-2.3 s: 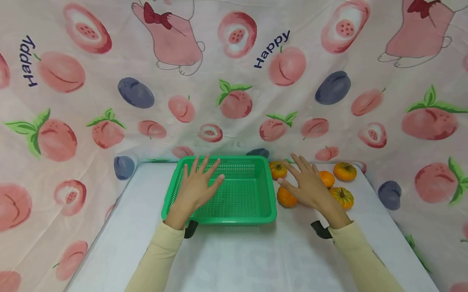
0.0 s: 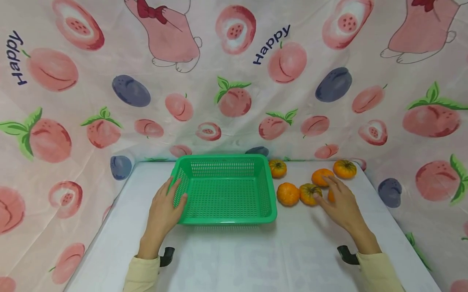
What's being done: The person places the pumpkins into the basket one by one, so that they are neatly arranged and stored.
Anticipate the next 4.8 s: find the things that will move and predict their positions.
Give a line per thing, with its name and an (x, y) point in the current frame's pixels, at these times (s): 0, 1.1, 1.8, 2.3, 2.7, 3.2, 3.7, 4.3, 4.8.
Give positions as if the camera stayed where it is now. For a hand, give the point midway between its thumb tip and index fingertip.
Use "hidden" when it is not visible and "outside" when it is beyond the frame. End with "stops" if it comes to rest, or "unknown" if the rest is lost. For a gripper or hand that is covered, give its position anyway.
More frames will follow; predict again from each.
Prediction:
small orange pumpkin with green streaks: (310, 195) (310, 195) (310, 195) (310, 194) (310, 194) (311, 193) (310, 185) (303, 181) (291, 181)
left hand: (184, 186) (181, 197) stops
right hand: (319, 186) (318, 191) (314, 190) (312, 191) (312, 192) (313, 192) (314, 185) (306, 181) (293, 180)

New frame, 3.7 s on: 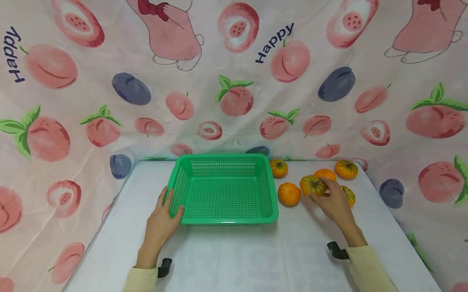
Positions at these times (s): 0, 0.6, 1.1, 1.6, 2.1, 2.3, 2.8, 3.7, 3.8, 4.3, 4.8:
small orange pumpkin with green streaks: (312, 186) (305, 182) (293, 181) (281, 178) (268, 171) (263, 170) (254, 169) (237, 165) (235, 165) (226, 166) (217, 169)
right hand: (316, 186) (307, 182) (294, 180) (283, 177) (269, 171) (263, 170) (253, 168) (236, 163) (235, 163) (226, 163) (217, 167)

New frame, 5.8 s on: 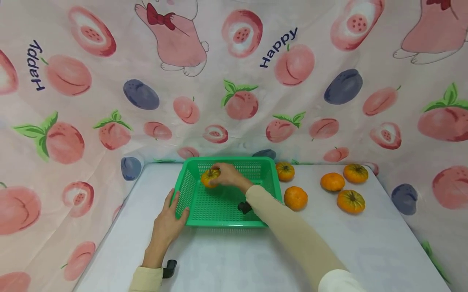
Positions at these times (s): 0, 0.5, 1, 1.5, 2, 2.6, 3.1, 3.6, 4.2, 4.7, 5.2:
right hand: (211, 175) (207, 179) (207, 182) (209, 180) (212, 175) (222, 165) (235, 165) (254, 169) (272, 172) (287, 177) (295, 183)

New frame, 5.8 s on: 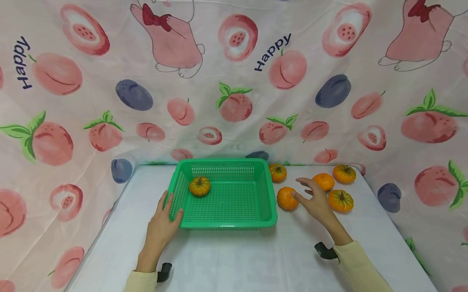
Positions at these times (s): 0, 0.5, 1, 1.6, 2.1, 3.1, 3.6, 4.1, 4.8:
right hand: (295, 186) (296, 190) (293, 189) (292, 190) (291, 192) (292, 197) stops

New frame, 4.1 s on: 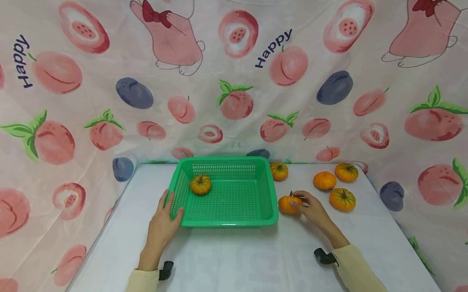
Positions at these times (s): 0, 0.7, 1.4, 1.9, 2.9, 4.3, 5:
small orange pumpkin: (290, 205) (291, 203) (291, 192) (290, 191) (279, 182) (249, 170) (231, 166)
right hand: (292, 197) (293, 199) (294, 191) (291, 190) (279, 180) (250, 170) (233, 165)

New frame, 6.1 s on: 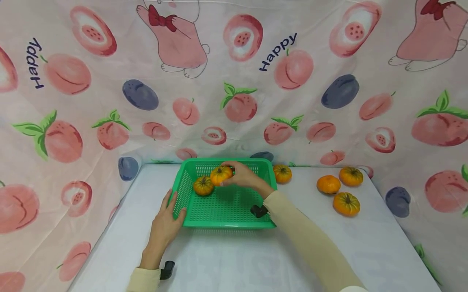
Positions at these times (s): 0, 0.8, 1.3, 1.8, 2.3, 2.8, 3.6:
small orange pumpkin: (222, 175) (221, 179) (222, 181) (224, 183) (224, 184) stops
right hand: (222, 174) (222, 177) (223, 179) (225, 180) (225, 182) (225, 184) (222, 173)

